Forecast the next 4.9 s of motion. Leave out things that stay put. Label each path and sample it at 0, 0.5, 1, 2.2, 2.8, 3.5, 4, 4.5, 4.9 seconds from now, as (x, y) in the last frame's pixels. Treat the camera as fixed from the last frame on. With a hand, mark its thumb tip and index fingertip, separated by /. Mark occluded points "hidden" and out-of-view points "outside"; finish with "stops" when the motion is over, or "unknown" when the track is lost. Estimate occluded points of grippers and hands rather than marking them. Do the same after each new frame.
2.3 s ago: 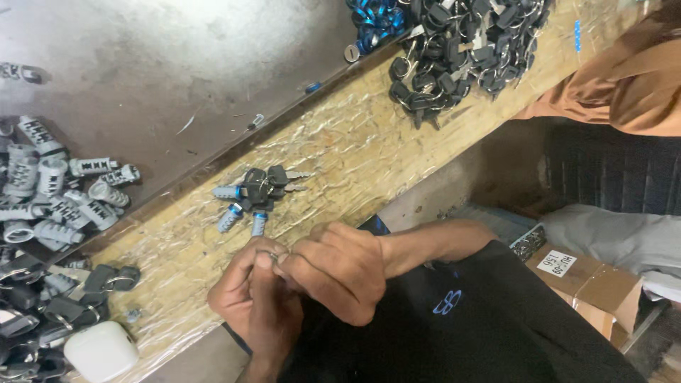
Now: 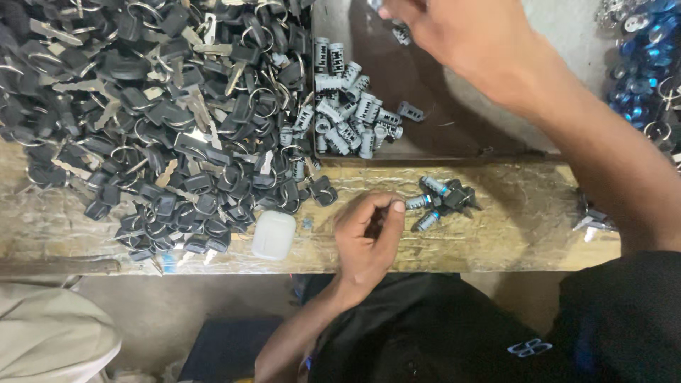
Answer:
grey lock cylinder: hidden (432, 79) (505, 76) (447, 240) (434, 247) (444, 253) (373, 215) (370, 211) (377, 216)
grey lock cylinder: hidden (458, 53) (430, 105) stops
left hand: (399, 203)/(398, 205) (397, 202)/(397, 205) (387, 200)/(389, 204) (431, 235)/(425, 238) (419, 242)/(409, 247) (441, 254)/(440, 242) (371, 213)/(372, 205) (364, 209)/(366, 200) (374, 214)/(374, 205)

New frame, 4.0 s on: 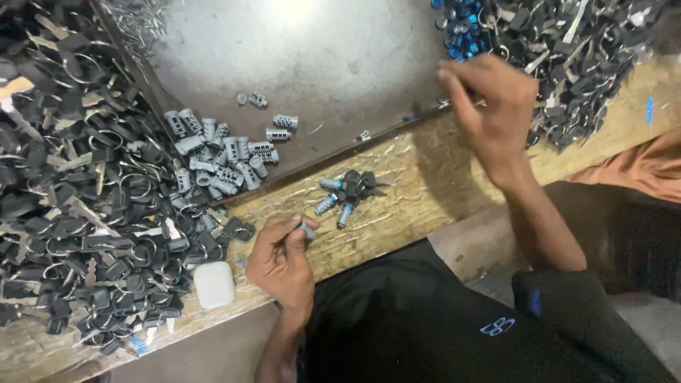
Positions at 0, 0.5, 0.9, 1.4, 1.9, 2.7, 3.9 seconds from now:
grey lock cylinder: (306, 229) (307, 226) (313, 228) (309, 226) (374, 249) (345, 256) (336, 242)
blue lock cap: hidden hidden hidden (378, 70) (377, 242) (350, 254) (339, 237)
black-headed keys on a ring: hidden hidden hidden hidden hidden (499, 153) (359, 228)
left hand: (304, 227)/(301, 221) (301, 226)/(297, 218) (309, 227)/(304, 219) (305, 225)/(302, 218) (372, 246)/(367, 244) (347, 248)/(350, 242) (337, 236)/(343, 229)

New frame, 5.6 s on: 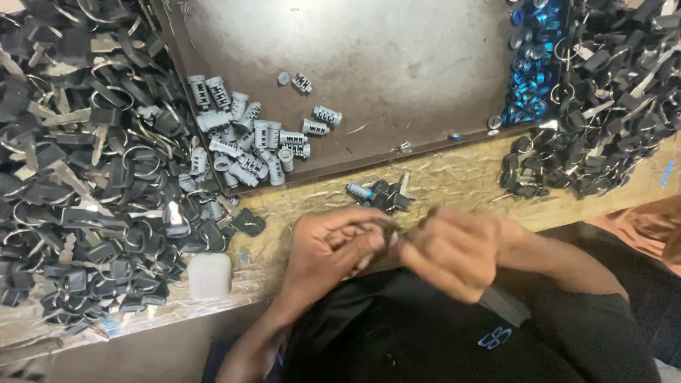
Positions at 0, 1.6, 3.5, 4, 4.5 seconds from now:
black-headed keys on a ring: (396, 231) (375, 206) stops
left hand: (375, 239)/(381, 226) (323, 212)/(324, 217) (354, 209)/(350, 209) (331, 193)/(332, 195) (317, 198)/(324, 198)

